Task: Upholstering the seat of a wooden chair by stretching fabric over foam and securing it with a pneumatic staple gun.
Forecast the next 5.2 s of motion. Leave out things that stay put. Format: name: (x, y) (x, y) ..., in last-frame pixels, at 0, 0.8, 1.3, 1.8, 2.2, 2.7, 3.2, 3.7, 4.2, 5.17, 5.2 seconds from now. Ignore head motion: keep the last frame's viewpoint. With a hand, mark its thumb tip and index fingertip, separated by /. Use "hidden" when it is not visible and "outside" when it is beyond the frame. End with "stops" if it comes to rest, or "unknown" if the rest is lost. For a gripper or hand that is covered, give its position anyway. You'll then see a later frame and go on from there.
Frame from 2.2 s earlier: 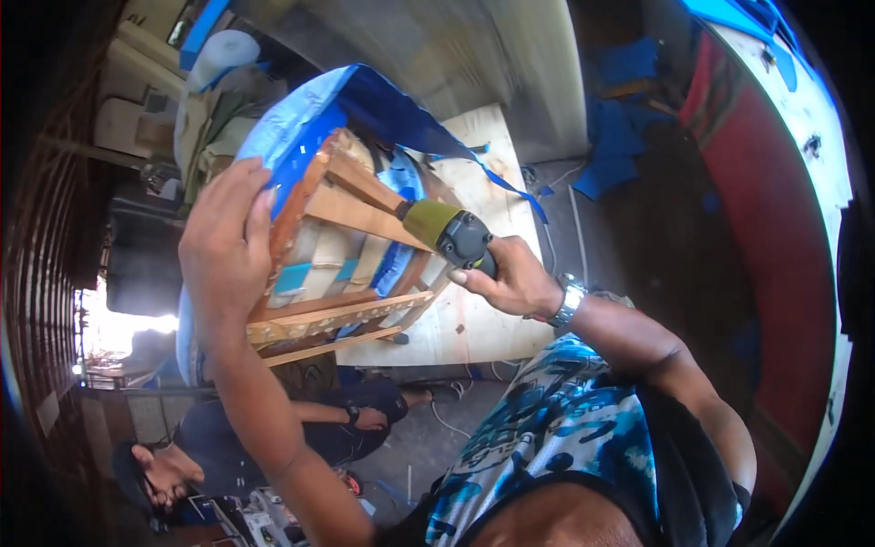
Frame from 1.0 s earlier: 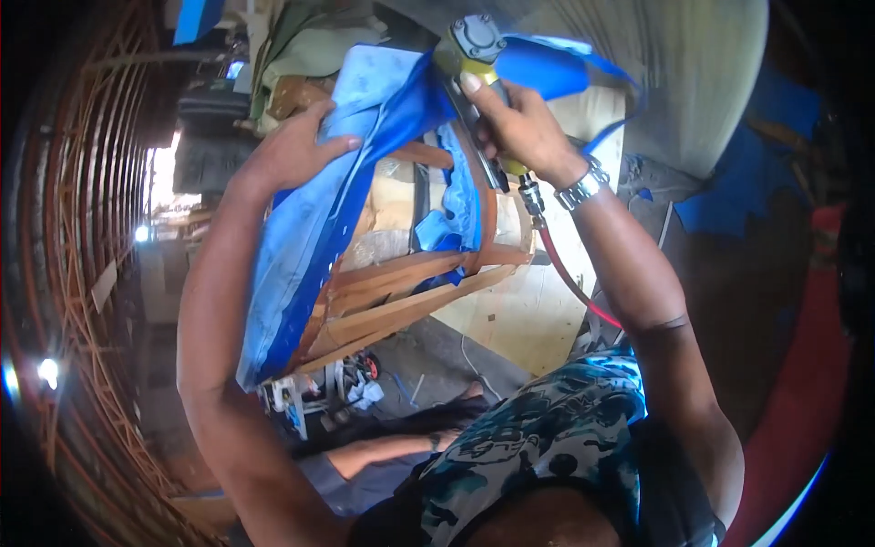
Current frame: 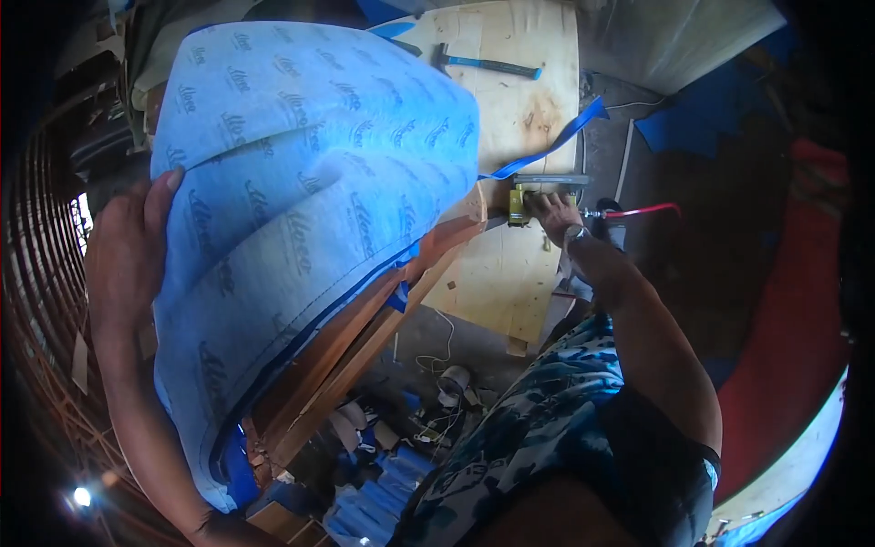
yellow-green pneumatic staple gun: (533, 200) (489, 298) stops
blue upholstery fabric cover: (301, 191) (249, 254) (159, 327) (160, 329) (151, 341) (188, 281) (173, 330) (161, 306) (151, 280) (153, 202) (158, 203)
wooden chair frame: (369, 308) (313, 294) stops
left hand: (176, 176)/(151, 195) (185, 176)/(183, 196) (71, 225)/(76, 242) (50, 222)/(58, 230) (37, 217)/(44, 224) (103, 189)/(102, 200) (234, 431)/(215, 399) (277, 440)/(214, 386) (197, 379)/(197, 337) (255, 393)/(212, 310) (257, 393)/(212, 307)
right hand: (544, 217)/(525, 197) (367, 232)/(329, 322) (41, 315)/(94, 285) (73, 392)/(137, 341) (84, 388)/(110, 310) (192, 312)/(220, 285) (182, 310)/(227, 273) (103, 218)/(147, 173) (116, 221)/(158, 165) (144, 104)/(212, 87) (166, 100)/(238, 95)

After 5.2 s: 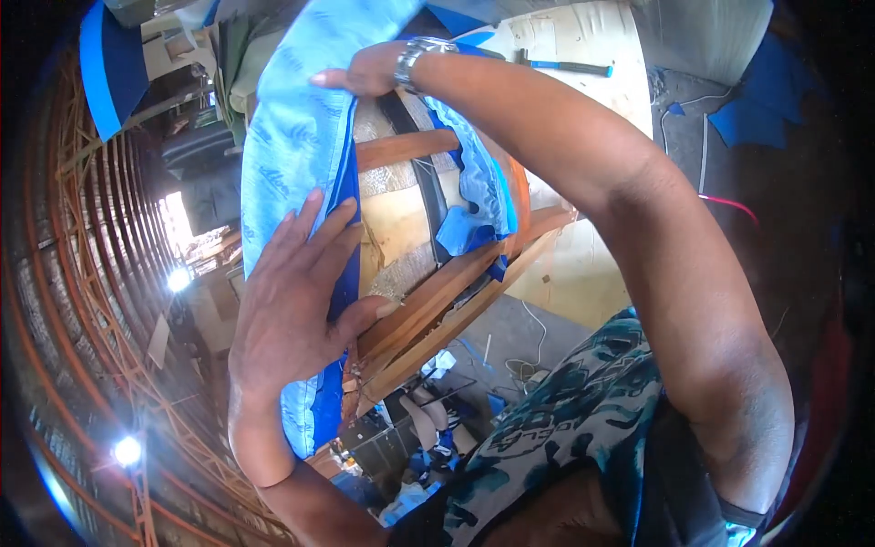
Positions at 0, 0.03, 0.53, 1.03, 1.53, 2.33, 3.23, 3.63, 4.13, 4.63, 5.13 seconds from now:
blue upholstery fabric cover: (301, 157) (303, 160) (306, 155) (285, 203) (299, 221) (307, 226) (285, 249) (296, 226) (278, 206) (267, 187) (273, 156)
left hand: (373, 303)/(350, 231) (375, 304)/(351, 230) (329, 298)/(341, 224) (225, 152)/(254, 172) (277, 167)/(279, 181) (275, 165)/(251, 172) (344, 408)/(285, 312) (367, 404)/(308, 294) (367, 358)/(314, 273) (365, 351)/(311, 254) (370, 325)/(314, 250)
right hand: (286, 90)/(335, 85) (304, 89)/(358, 93) (309, 170)/(353, 181) (233, 160)/(278, 151) (281, 159)/(330, 159) (315, 199)/(350, 192) (271, 151)/(323, 141) (323, 184)/(365, 187) (311, 183)/(344, 185) (314, 187)/(358, 187) (494, 131)/(496, 121)

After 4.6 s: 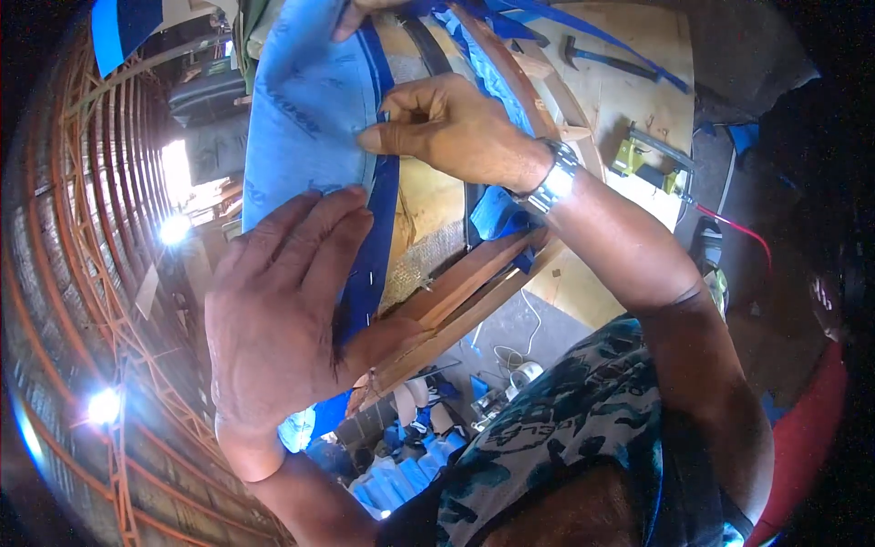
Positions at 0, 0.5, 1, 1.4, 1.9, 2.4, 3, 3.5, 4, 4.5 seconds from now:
yellow-green pneumatic staple gun: (651, 163) (651, 163) (646, 157) (650, 161) (519, 110) (471, 103) (468, 118) (522, 143) (457, 161) (440, 173)
blue upholstery fabric cover: (312, 137) (330, 103) (327, 111) (322, 127) (329, 117) (340, 111) (342, 110) (357, 131) (345, 193) (346, 207)
left hand: (397, 325)/(354, 215) (407, 299)/(357, 211) (407, 295)/(360, 213) (398, 293)/(355, 209) (397, 290)/(356, 208) (391, 296)/(358, 204) (370, 289)/(356, 198) (311, 200)/(317, 153) (318, 192)/(322, 143) (322, 193)/(323, 140)
right hand: (360, 144)/(406, 152) (540, 120)/(542, 111) (641, 174)/(641, 159) (653, 187)/(655, 172) (547, 191)/(514, 147) (503, 176)/(473, 159) (479, 203)/(468, 168) (530, 210)/(496, 208) (502, 209)/(480, 205) (470, 246)/(457, 206)

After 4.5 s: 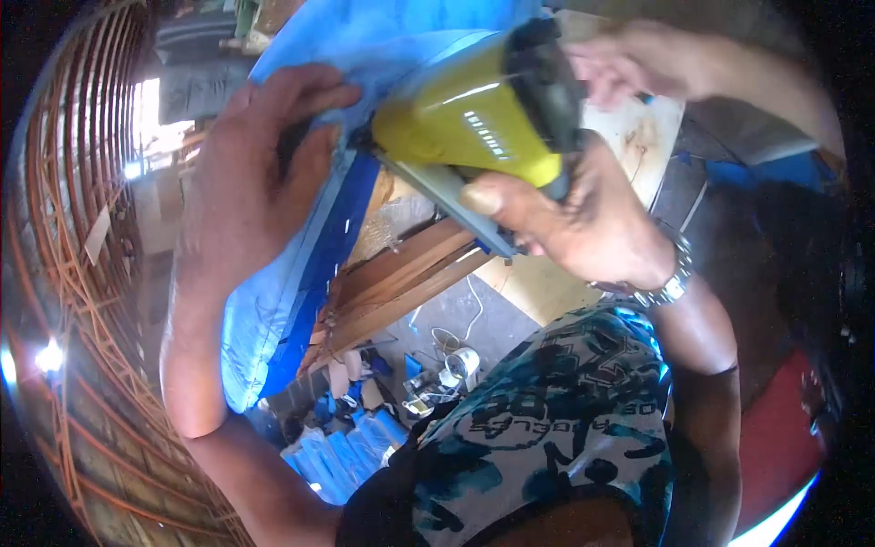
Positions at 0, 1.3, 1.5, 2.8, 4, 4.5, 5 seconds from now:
yellow-green pneumatic staple gun: (476, 120) (642, 90) (674, 132) (493, 162) (465, 200) (453, 218) (464, 228)
blue upholstery fabric cover: (335, 150) (300, 155) (300, 155) (267, 180) (285, 198) (295, 176) (301, 187)
left hand: (313, 131)/(328, 76) (250, 212)/(247, 155) (258, 369)/(232, 338) (336, 273)/(267, 211) (321, 327)/(255, 239) (320, 307)/(248, 235) (331, 298)/(252, 220)
right hand: (472, 206)/(454, 168) (641, 213)/(605, 150) (683, 275)/(660, 202) (547, 282)/(535, 290) (498, 298)/(490, 292) (479, 327)/(487, 298) (479, 345)/(500, 318)

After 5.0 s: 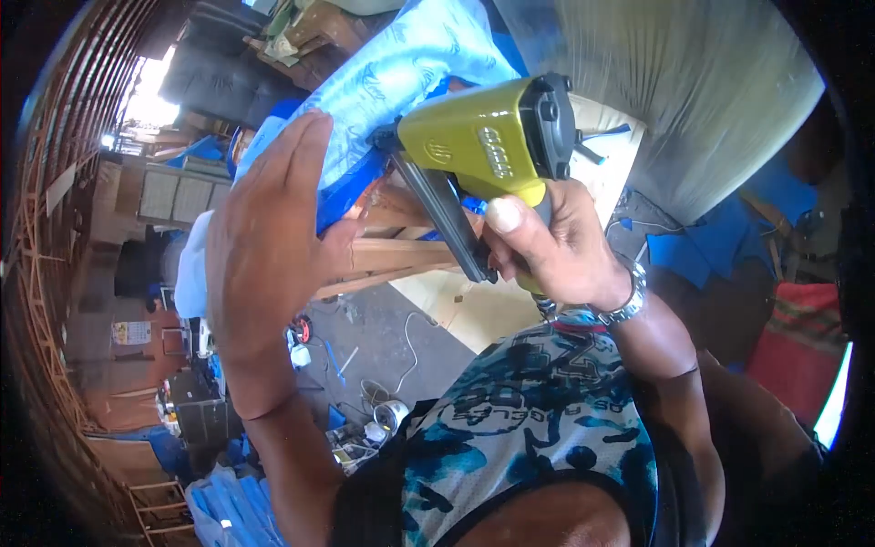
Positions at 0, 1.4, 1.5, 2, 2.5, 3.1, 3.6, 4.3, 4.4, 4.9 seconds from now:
yellow-green pneumatic staple gun: (481, 148) (585, 252) (593, 255) (656, 175) (605, 175) (573, 194) (602, 84) stops
blue upholstery fabric cover: (353, 116) (416, 73) (434, 53) (436, 34) (390, 32) (439, 9) (469, 1) (398, 9) (390, 8) (401, 15)
wooden chair frame: (390, 226) (438, 190) (446, 178) (442, 164) (475, 123) (502, 73) (519, 30) stops
left hand: (336, 219)/(318, 112) (386, 134)/(352, 57) (405, 109)/(376, 45) (421, 76)/(384, 31) (454, 59)/(344, 19) outside/(284, 95) outside outside outside/(311, 24) outside
right hand: (493, 209)/(492, 232) (573, 284)/(587, 242) (582, 275)/(599, 234) (612, 194)/(609, 197) (594, 195)/(594, 187) (566, 200)/(568, 193) (552, 72)/(514, 76) outside outside outside/(466, 6)

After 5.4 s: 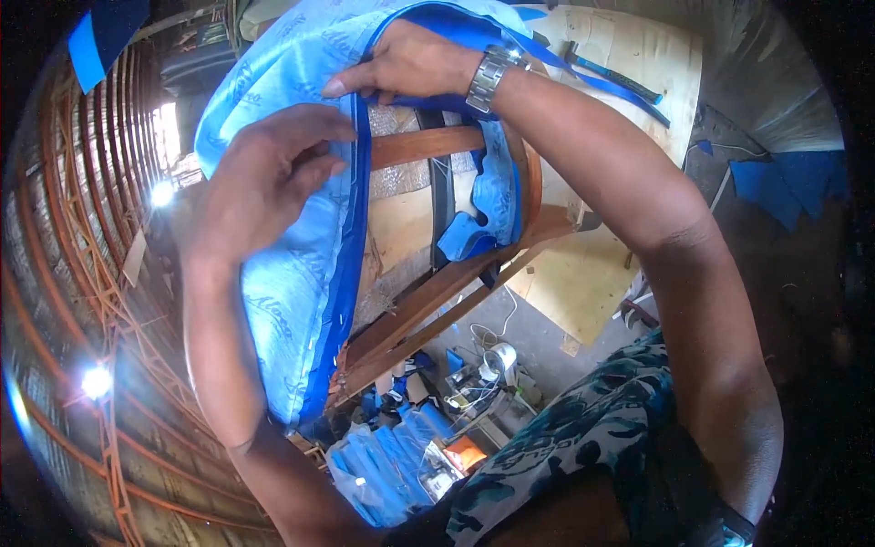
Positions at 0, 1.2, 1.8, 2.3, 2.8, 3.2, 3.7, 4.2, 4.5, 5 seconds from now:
yellow-green pneumatic staple gun: (619, 171) (619, 171) (619, 171) (619, 171) (619, 171) (619, 171) (619, 171) (620, 160) (409, 45) (416, 119)
blue upholstery fabric cover: (304, 191) (300, 168) (303, 185) (298, 167) (296, 172) (311, 129) (316, 150) (318, 180) (322, 194) (315, 194)
left hand: (342, 160)/(359, 128) (277, 183)/(286, 158) (307, 139)/(324, 89) (262, 122)/(247, 119) (245, 168)/(222, 161) (340, 229)/(324, 190) (317, 149)/(313, 124) (330, 118)/(325, 77) (335, 116)/(316, 56) (337, 116)/(306, 82)
right hand: (323, 95)/(352, 90) (395, 208)/(345, 176) (338, 169)/(362, 158) (338, 157)/(345, 143) (340, 162)/(352, 149) (340, 163)/(363, 149) (613, 208)/(629, 191) (634, 195)/(644, 182) (592, 168)/(589, 149) (466, 187)/(443, 152)

